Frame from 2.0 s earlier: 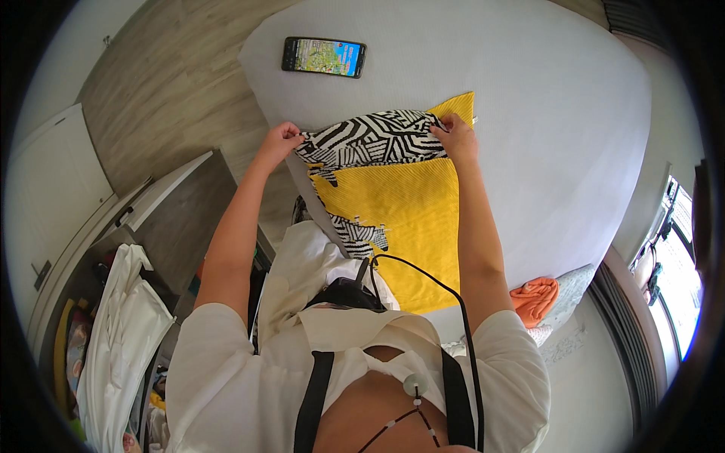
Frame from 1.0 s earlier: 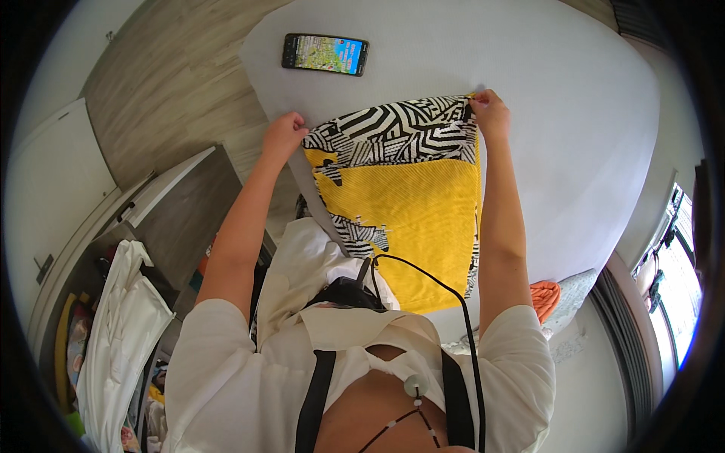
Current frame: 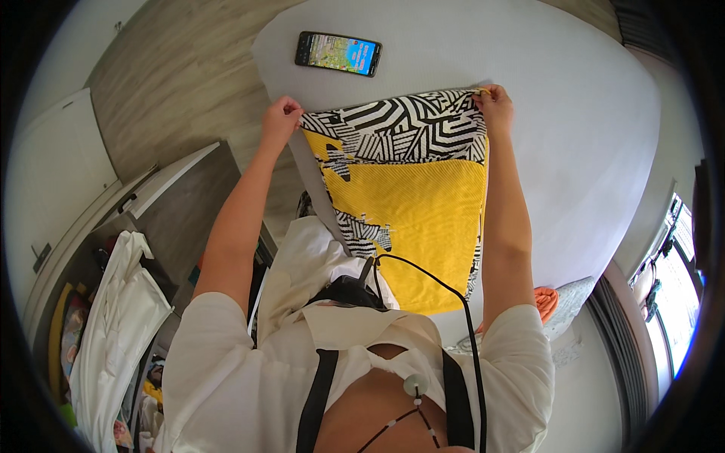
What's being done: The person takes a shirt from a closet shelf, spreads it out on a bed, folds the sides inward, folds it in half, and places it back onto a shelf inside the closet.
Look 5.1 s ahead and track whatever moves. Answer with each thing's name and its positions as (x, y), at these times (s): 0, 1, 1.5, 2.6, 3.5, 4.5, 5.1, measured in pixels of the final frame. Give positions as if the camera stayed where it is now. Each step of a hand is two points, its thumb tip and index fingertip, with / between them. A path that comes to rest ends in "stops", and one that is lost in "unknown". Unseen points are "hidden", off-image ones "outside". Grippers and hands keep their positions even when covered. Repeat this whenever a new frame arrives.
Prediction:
yellow zebra-patterned knit garment: (406, 195) (407, 202) (407, 202) (410, 192) (469, 324) outside (558, 430)
left hand: (303, 111)/(301, 112) (335, 173)/(337, 161) (319, 169)/(317, 162) (317, 125)/(312, 127) (310, 201)/(272, 156) unknown
right hand: (484, 92)/(481, 89) (461, 167)/(462, 148) (466, 160)/(464, 143) (479, 103)/(485, 101) (652, 312)/(652, 300) outside unknown

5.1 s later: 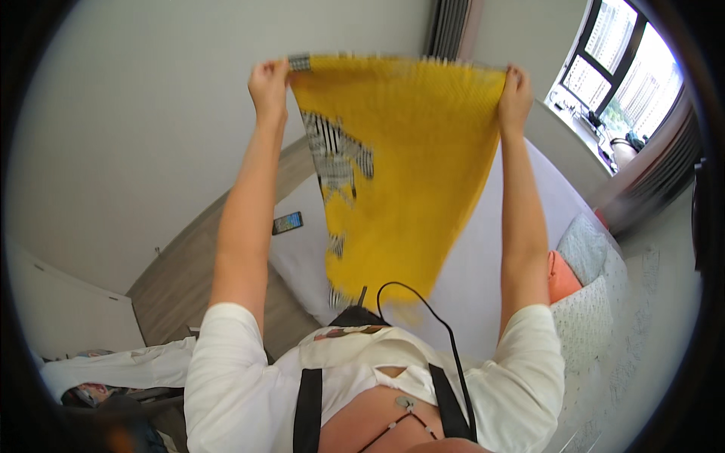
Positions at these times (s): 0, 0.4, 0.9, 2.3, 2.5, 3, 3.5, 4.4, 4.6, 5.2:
yellow zebra-patterned knit garment: (397, 164) (396, 106) (375, 252) (374, 269) (378, 265) (374, 264) (366, 258) (364, 259) (371, 261) (380, 273)
left hand: (282, 61)/(278, 63) (250, 67)/(246, 67) (303, 287)/(299, 286) (327, 282)/(326, 278) (333, 271)/(331, 269) (332, 260)/(331, 259) (339, 258)/(336, 258) (330, 259)/(326, 258) (332, 282)/(327, 281) (337, 305)/(323, 298)
right hand: (512, 72)/(511, 68) (537, 79)/(536, 73) (438, 293)/(438, 287) (428, 290)/(427, 291) (430, 282)/(430, 281) (405, 249)/(406, 247) (353, 210)/(348, 209) (354, 223)/(353, 213) (392, 274)/(398, 264) (416, 320)/(423, 322)

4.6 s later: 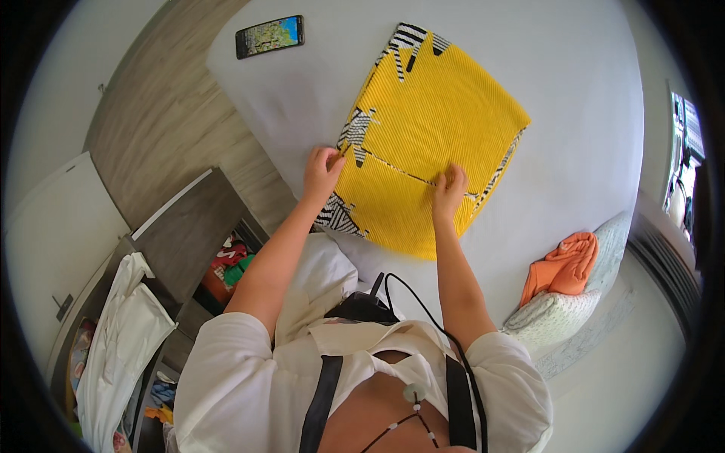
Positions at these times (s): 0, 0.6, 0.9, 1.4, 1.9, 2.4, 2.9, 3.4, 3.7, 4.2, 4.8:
yellow zebra-patterned knit garment: (419, 142) (421, 154) (421, 144) (453, 119) (446, 111) (453, 108) (406, 183) stops
left hand: (343, 160)/(334, 155) (342, 192)/(322, 173) (333, 190)/(324, 180) (387, 56)/(385, 55) (377, 75)/(363, 64) (380, 66)/(373, 66) (322, 170)/(315, 172) (387, 191)/(400, 175) (382, 155)/(392, 129) (350, 155)/(357, 133) (309, 155)/(311, 151)
right hand: (443, 175)/(456, 165) (441, 236)/(444, 235) (445, 236)/(444, 235) (531, 157)/(525, 152) (510, 148)/(510, 149) (518, 149)/(519, 149) (464, 213)/(468, 212) (408, 196)/(415, 174) (430, 172)/(443, 151) (442, 193)/(455, 176) (461, 217)/(466, 211)

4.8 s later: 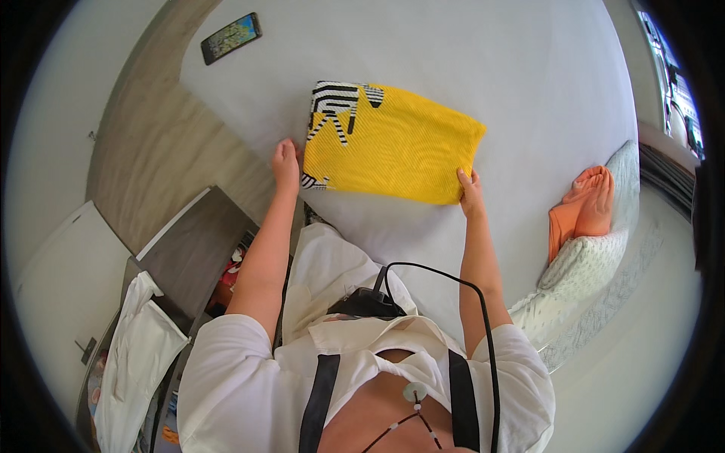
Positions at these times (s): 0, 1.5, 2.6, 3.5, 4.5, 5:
yellow zebra-patterned knit garment: (391, 144) (354, 136) (351, 141) (366, 189) (366, 174) (361, 159)
left hand: (291, 142)/(293, 139) (319, 160)/(315, 141) (355, 180)/(346, 174) (334, 228)/(334, 227) (325, 184)/(316, 178) (309, 143)/(298, 143)
right hand: (461, 170)/(465, 166) (378, 138)/(370, 121) (374, 113)/(378, 89) (422, 223)/(424, 221) (417, 174)/(422, 168) (408, 130)/(412, 131)

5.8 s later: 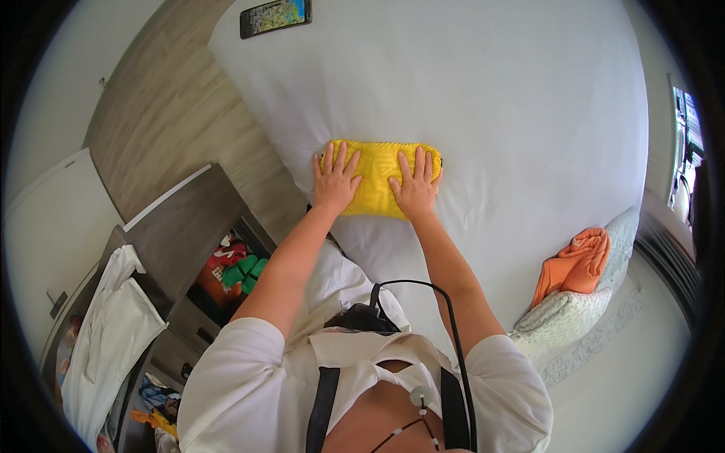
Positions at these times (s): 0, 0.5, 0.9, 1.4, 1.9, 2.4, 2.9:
yellow zebra-patterned knit garment: (378, 178) (380, 188) (322, 245) (242, 308) (190, 328) (163, 347) (166, 346)
left hand: (359, 176)/(356, 150) (347, 182)/(339, 167) (272, 261)/(278, 241) (230, 344)/(223, 331) (197, 357)/(194, 345) (173, 370)/(170, 377) (166, 342)/(158, 343)
right hand: (395, 176)/(403, 152) (417, 194)/(420, 185) (372, 247)/(365, 229) (247, 296)/(244, 279) (180, 338)/(174, 316) (142, 336)/(130, 330) (113, 363)/(100, 366)

